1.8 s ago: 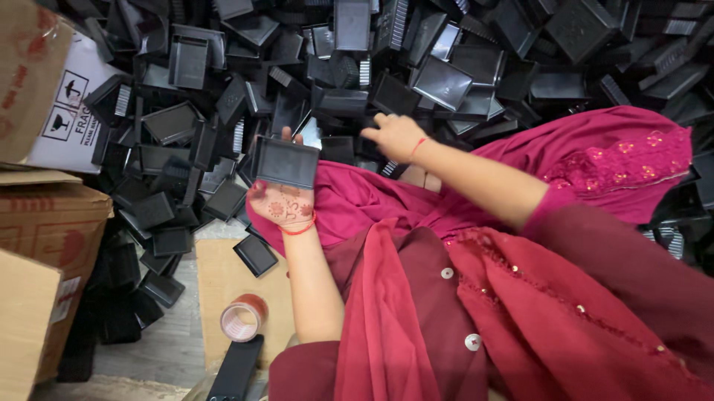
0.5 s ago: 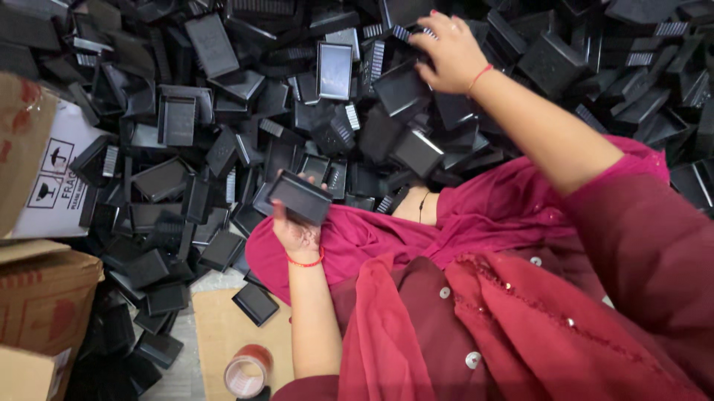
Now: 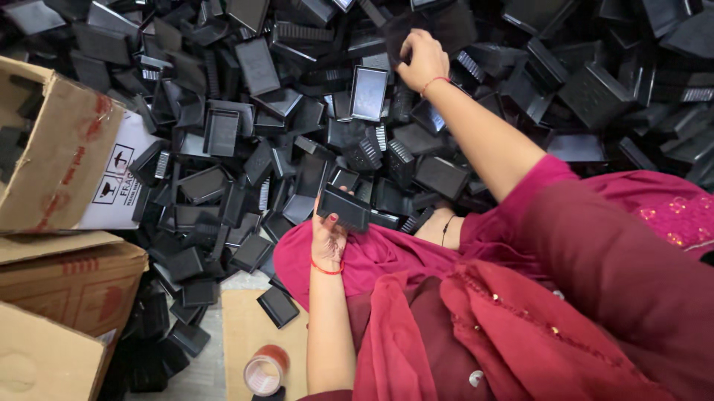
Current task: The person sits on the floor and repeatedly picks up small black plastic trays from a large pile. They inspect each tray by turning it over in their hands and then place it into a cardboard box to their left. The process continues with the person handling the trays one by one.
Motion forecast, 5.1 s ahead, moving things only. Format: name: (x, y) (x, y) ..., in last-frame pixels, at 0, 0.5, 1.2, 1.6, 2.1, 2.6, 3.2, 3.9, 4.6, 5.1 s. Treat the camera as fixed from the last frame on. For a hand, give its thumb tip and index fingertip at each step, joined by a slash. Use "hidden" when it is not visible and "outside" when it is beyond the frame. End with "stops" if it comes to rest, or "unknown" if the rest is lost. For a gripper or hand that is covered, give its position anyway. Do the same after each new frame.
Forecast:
black plastic tray: (344, 208) (396, 209) (419, 214) (411, 230) (250, 195) hidden hidden hidden hidden hidden
black plastic tray: (406, 40) (420, 192) (433, 210) (418, 223) (252, 191) hidden hidden hidden hidden hidden
ribbed black plastic tray: hidden hidden hidden hidden hidden hidden hidden (401, 196) (451, 171) (451, 176)
black plastic tray: (278, 306) (278, 306) (278, 306) (278, 306) (278, 306) (278, 306) (266, 252) hidden hidden hidden
left hand: (336, 215)/(328, 188) (392, 215)/(390, 176) (434, 234)/(404, 185) (415, 231)/(388, 191) (258, 190)/(257, 189) (200, 240)/(192, 242) (280, 234)/(278, 233) (304, 175)/(266, 195) (341, 130)/(308, 123) (421, 112)/(385, 69)
right hand: (388, 57)/(404, 49) (421, 196)/(424, 157) (442, 241)/(425, 206) (434, 253)/(420, 221) (423, 255)/(409, 212) (422, 243)/(407, 214) (377, 205)/(365, 184) (416, 207)/(412, 194) (456, 188)/(457, 173) (465, 187)/(470, 168)

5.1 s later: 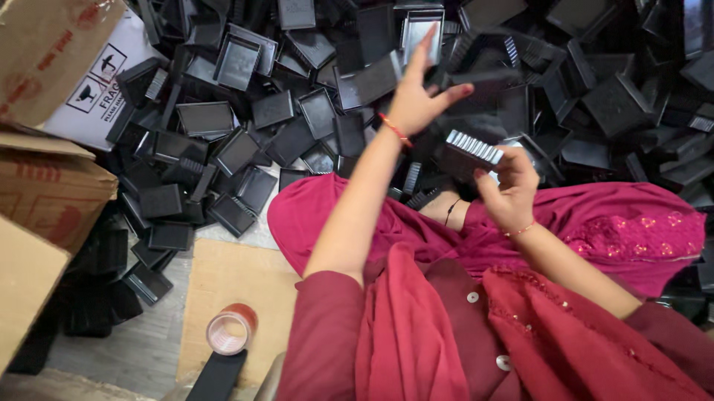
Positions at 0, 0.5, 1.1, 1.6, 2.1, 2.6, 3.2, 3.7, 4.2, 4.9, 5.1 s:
ribbed black plastic tray: (469, 157) (495, 201) (470, 181) (452, 151) (469, 162) (435, 182) (444, 184) (428, 196) (411, 205) hidden hidden
black plastic tray: hidden hidden (306, 83) (409, 152) (453, 200) (428, 191) (425, 199) (425, 200) (409, 213) hidden hidden
left hand: (452, 88)/(426, 35) (270, 63)/(272, 34) (332, 86)/(300, 76) (413, 146)/(394, 120) (453, 206)/(445, 148) (430, 193)/(405, 151) (425, 204)/(402, 169) (431, 210)/(395, 166) (391, 202)/(383, 198) (235, 89)/(225, 78) (228, 71)/(212, 41)
right hand: (480, 171)/(490, 152) (518, 163)/(461, 167) (487, 180)/(458, 156) (449, 173)/(465, 126) (472, 184)/(484, 143) (463, 198)/(445, 163) (451, 204)/(440, 164) (444, 228)/(431, 184) (440, 222)/(431, 194) (442, 219)/(429, 196) (455, 214)/(446, 195)

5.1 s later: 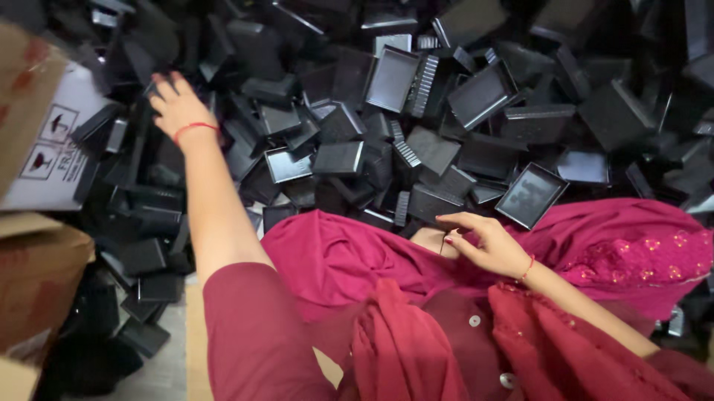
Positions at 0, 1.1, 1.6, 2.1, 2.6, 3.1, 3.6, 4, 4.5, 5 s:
ribbed black plastic tray: hidden (481, 213) (477, 165) (437, 171) (427, 187) (406, 235) outside hidden hidden hidden
black plastic tray: hidden (242, 107) (424, 128) (425, 173) (417, 194) (403, 244) outside hidden hidden hidden
black plastic tray: hidden hidden hidden hidden hidden hidden hidden hidden (442, 199) (458, 207)
left hand: (195, 101)/(172, 73) (271, 106)/(250, 101) (400, 148)/(404, 144) (443, 194)/(413, 146) (444, 254)/(411, 183) (398, 236)/(383, 222) outside (201, 146)/(182, 140) (429, 224)/(427, 207) (250, 125)/(248, 125)
right hand: (451, 238)/(439, 217) (498, 198)/(475, 181) (497, 163)/(485, 136) (467, 213)/(469, 170) (462, 258)/(453, 231) (422, 257)/(413, 230) (419, 252)/(406, 237) (434, 246)/(424, 230) (431, 234)/(455, 162) (471, 226)/(459, 171)

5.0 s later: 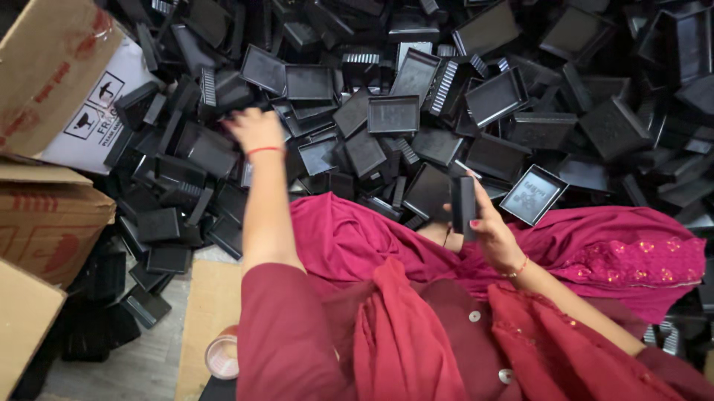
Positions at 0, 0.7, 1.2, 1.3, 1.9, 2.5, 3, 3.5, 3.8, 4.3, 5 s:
black plastic tray: (463, 206) (452, 171) (447, 213) (449, 219) (426, 216) (25, 73) hidden hidden hidden hidden hidden
ribbed black plastic tray: (236, 111) (436, 187) (432, 217) (436, 222) (421, 217) (23, 76) hidden hidden hidden hidden hidden
black plastic tray: hidden hidden hidden hidden hidden hidden (214, 155) (426, 195) (459, 206) (445, 179) (458, 218)
ribbed black plastic tray: hidden hidden hidden hidden hidden hidden hidden hidden hidden (381, 151) (435, 213)
left hand: (273, 118)/(270, 119) (448, 194)/(423, 152) (435, 221)/(415, 168) (443, 234)/(422, 174) (406, 205)/(399, 186) (20, 72)/(50, 87) (243, 138)/(203, 130) (418, 205)/(415, 189) (349, 146)/(337, 128) (375, 172)/(375, 149) (445, 238)/(423, 175)
right hand: (474, 224)/(466, 174) (461, 197)/(461, 157) (461, 246)/(453, 206) (465, 248)/(455, 213) (437, 248)/(432, 204) (425, 248)/(408, 228) (446, 241)/(431, 217) (424, 232)/(440, 171) (457, 215)/(455, 178) (458, 195)/(457, 158) (466, 239)/(463, 201)

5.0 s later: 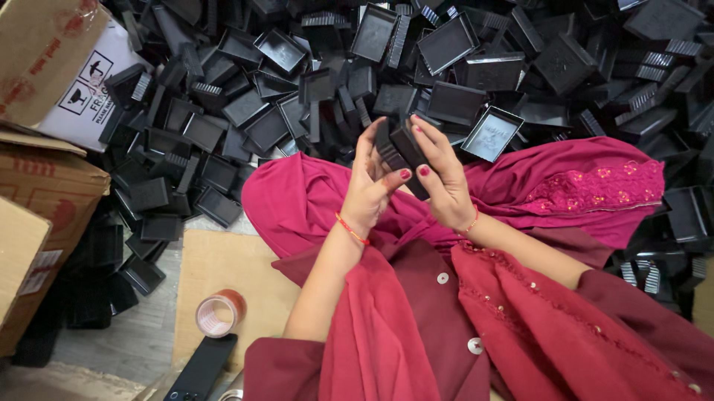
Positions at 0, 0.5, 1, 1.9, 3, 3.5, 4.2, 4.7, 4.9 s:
black plastic tray: (414, 154) (411, 154) (399, 158) (108, 82) hidden hidden hidden hidden hidden
ribbed black plastic tray: (392, 150) (393, 156) (385, 154) (105, 84) hidden hidden hidden hidden hidden
ribbed black plastic tray: hidden hidden hidden hidden (383, 131) (440, 170) (423, 138) (418, 130) (403, 133)
black plastic tray: hidden hidden hidden hidden (246, 105) (255, 111) (396, 146) (383, 150) (395, 153)
left hand: (405, 176)/(383, 120) (408, 181)/(383, 123) (405, 187)/(376, 126) (88, 75)/(105, 76) (375, 155)/(379, 152) (288, 123)/(272, 116) (383, 125)/(390, 117) (391, 153)/(378, 115) (407, 160)/(382, 120)
right hand: (420, 170)/(413, 132) (424, 169)/(415, 133) (421, 176)/(409, 142) (396, 224)/(377, 195) (403, 168)/(398, 132) (454, 140)/(417, 137) (425, 138)/(433, 98) (424, 143)/(427, 105) (413, 152)/(408, 118)

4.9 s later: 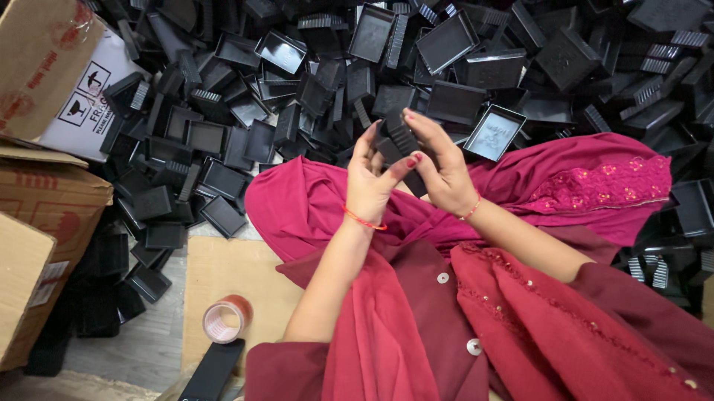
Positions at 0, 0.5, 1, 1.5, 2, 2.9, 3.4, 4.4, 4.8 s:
ribbed black plastic tray: (404, 136) (394, 151) (404, 186) hidden hidden hidden hidden hidden hidden
black plastic tray: (397, 159) (390, 159) (395, 195) hidden hidden hidden hidden hidden hidden
ribbed black plastic tray: hidden hidden hidden hidden (221, 141) (431, 164) (432, 164) (448, 172) (471, 175)
black plastic tray: (224, 216) (224, 216) (224, 216) (224, 216) (224, 216) (207, 201) hidden hidden hidden
black plastic tray: (165, 236) (165, 236) (165, 236) (165, 236) (165, 236) (165, 236) (165, 236) (174, 237) (184, 224)
left hand: (409, 162)/(382, 123) (412, 167)/(372, 133) (390, 202)/(388, 191) (23, 81)/(28, 74) (269, 152)/(251, 135) (218, 182)/(195, 200) (236, 177)/(243, 180) (149, 222)/(131, 270) (147, 204)/(157, 215)
right hand: (415, 155)/(409, 120) (409, 165)/(391, 128) (414, 194)/(409, 172) (407, 195)/(391, 174) (416, 191)/(400, 174) (427, 159)/(408, 153) (429, 156)/(408, 156) (439, 166)/(423, 163) (463, 168)/(448, 169)

